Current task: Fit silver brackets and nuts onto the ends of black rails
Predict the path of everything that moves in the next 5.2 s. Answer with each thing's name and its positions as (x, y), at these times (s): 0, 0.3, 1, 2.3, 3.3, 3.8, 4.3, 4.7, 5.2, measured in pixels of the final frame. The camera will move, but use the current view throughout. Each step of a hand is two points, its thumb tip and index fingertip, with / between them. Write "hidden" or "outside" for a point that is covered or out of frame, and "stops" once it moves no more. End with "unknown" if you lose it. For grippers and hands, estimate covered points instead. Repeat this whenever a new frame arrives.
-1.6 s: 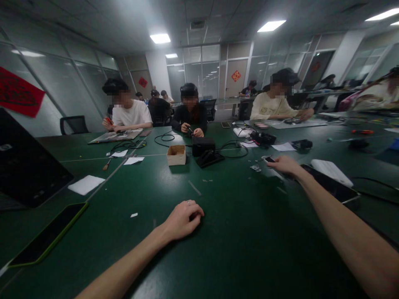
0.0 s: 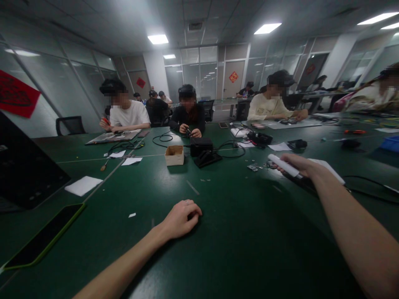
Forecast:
black rail with silver edges: (285, 166) (279, 169) (221, 224) (208, 235) stops
silver bracket: (253, 168) (253, 168) (253, 168) (251, 167) (232, 201) stops
left hand: (195, 216)/(200, 217) (195, 216)/(200, 217) (198, 210)/(198, 206) (196, 209)/(199, 212) stops
right hand: (280, 161)/(275, 166) (274, 163)/(269, 168) (209, 219)/(208, 208) (246, 161)/(251, 156) (242, 171)/(247, 164) (231, 176)/(229, 170) (245, 192)/(235, 189) (243, 188)/(238, 185) (249, 192)/(248, 193)

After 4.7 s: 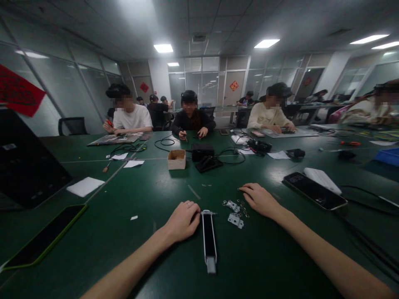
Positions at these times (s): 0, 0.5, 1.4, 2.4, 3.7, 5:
right hand: (244, 194)/(238, 190) (250, 198)/(248, 199) (246, 194)/(243, 195) (219, 213)/(213, 213) (216, 216)/(213, 214) (239, 209)/(236, 208)

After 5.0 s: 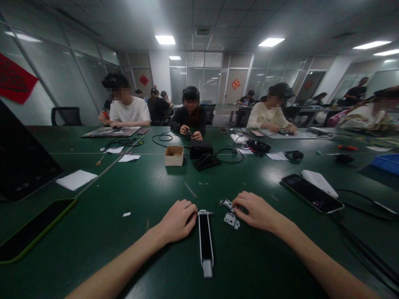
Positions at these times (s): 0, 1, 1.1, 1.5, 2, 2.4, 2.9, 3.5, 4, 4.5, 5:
silver bracket: (229, 204) (229, 204) (229, 204) (235, 201) hidden hidden hidden hidden hidden (253, 202) (253, 202)
right hand: (236, 209)/(233, 209) (227, 205)/(230, 206) (227, 205)/(229, 208) (235, 196)/(236, 205) (248, 198)/(253, 202) (242, 202)/(237, 201) (244, 199)/(241, 199) (241, 202)/(240, 204) (242, 202)/(243, 206) (222, 208)/(221, 211) (217, 212)/(216, 216)

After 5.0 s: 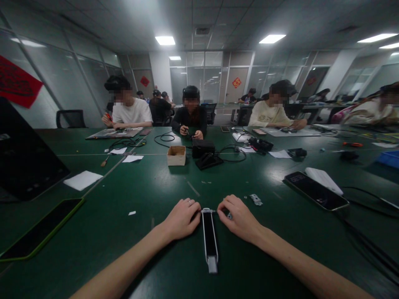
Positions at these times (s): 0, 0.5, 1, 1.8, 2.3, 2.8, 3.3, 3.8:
right hand: (220, 210)/(219, 213) (220, 212)/(217, 211) (216, 214)/(213, 210) (216, 214)/(213, 211) (217, 215)/(214, 211) (248, 198)/(244, 199) (247, 206)/(246, 208) (221, 210)/(218, 211)

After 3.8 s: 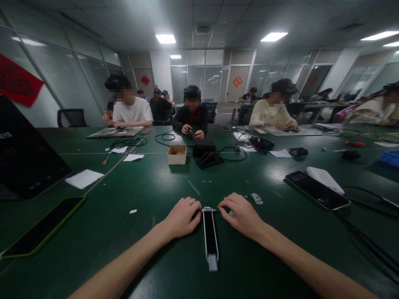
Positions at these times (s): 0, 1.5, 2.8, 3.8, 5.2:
right hand: (222, 209)/(219, 210) (219, 213)/(216, 212) (248, 209)/(248, 211) (245, 209)/(241, 212) (232, 208)/(229, 210)

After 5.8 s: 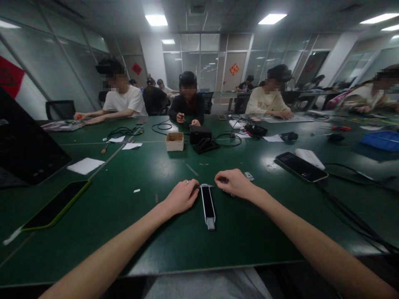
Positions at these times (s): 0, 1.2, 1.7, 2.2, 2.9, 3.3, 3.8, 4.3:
right hand: (218, 181)/(215, 183) (215, 188)/(210, 187) (214, 189)/(210, 187) (212, 188)/(209, 186) (211, 189)/(208, 187) (211, 189)/(209, 187) (230, 175)/(226, 172) (242, 186)/(240, 186)

